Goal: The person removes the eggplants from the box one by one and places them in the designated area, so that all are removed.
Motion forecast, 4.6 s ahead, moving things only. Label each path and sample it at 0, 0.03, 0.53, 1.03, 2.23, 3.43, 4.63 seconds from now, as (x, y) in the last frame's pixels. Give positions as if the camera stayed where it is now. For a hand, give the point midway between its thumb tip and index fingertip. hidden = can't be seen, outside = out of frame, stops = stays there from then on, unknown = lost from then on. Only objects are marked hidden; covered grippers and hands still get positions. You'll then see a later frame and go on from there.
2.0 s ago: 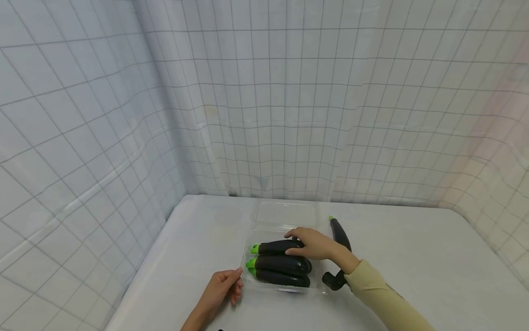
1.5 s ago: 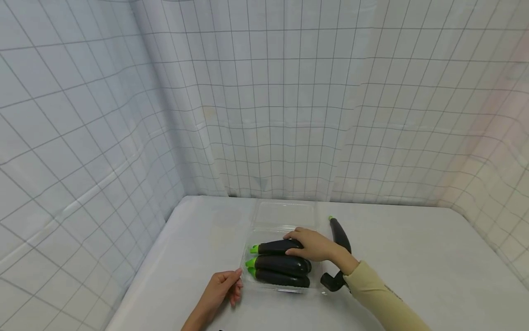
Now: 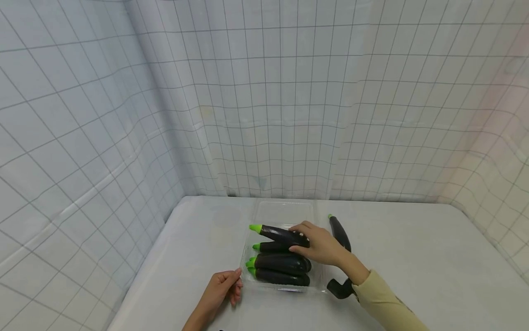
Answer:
dark purple eggplant with green stem: (282, 235) (283, 234) (288, 230) (296, 225) (318, 217) (340, 213) (352, 219)
right hand: (281, 239) (282, 239) (285, 236) (292, 233) (313, 223) (334, 220) (345, 223)

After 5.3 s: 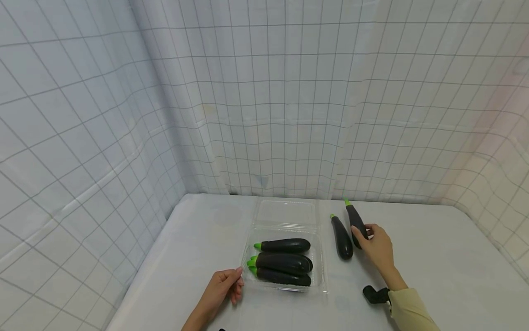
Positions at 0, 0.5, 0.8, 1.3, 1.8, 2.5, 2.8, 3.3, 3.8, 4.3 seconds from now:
right hand: (350, 228) (351, 230) (351, 231) (350, 233) (350, 234) (349, 234) (350, 234) (349, 229) (334, 224) (317, 229)

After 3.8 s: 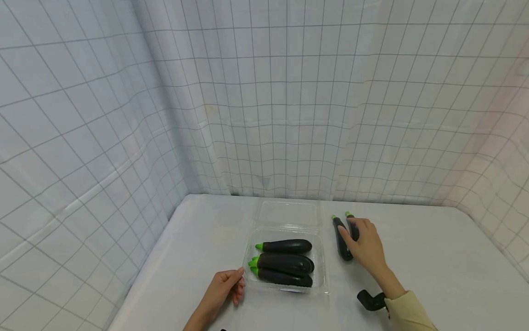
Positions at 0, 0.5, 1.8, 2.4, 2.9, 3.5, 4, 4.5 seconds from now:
right hand: (336, 225) (318, 230) (282, 251) (275, 261) stops

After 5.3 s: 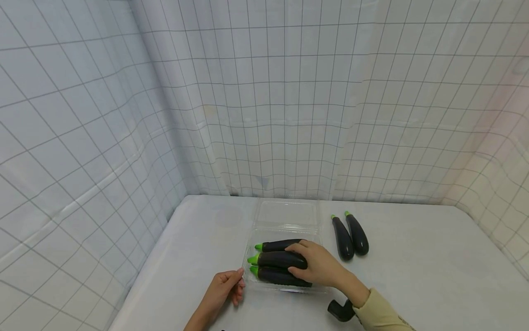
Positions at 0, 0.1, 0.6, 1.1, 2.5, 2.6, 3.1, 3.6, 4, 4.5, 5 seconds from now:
dark purple eggplant with green stem: (280, 260) (280, 259) (281, 257) (282, 255) (290, 244) (291, 242) (300, 235) (311, 226) (321, 220) (337, 214) (349, 211)
right hand: (278, 259) (279, 259) (280, 258) (280, 258) (286, 250) (287, 248) (294, 242) (304, 234) (315, 228) (332, 223) (342, 220)

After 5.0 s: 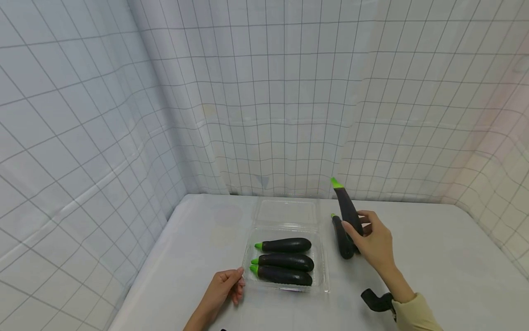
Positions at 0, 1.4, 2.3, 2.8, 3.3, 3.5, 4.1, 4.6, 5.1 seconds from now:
dark purple eggplant with green stem: (349, 211) (374, 213) (372, 223) (371, 226) stops
right hand: (342, 219) (368, 217) (367, 226) (366, 229) (365, 230) (364, 231) (364, 232) (364, 231) (367, 226)

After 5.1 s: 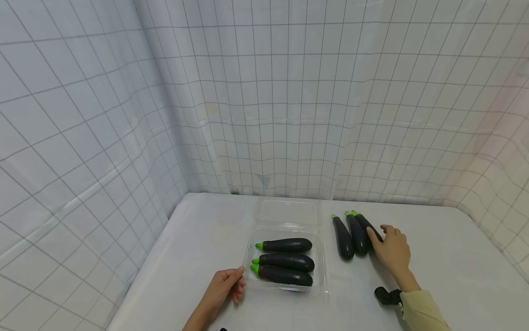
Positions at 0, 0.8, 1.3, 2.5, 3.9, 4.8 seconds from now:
right hand: (368, 228) (345, 221) (324, 225) (285, 252) (283, 260) (284, 260)

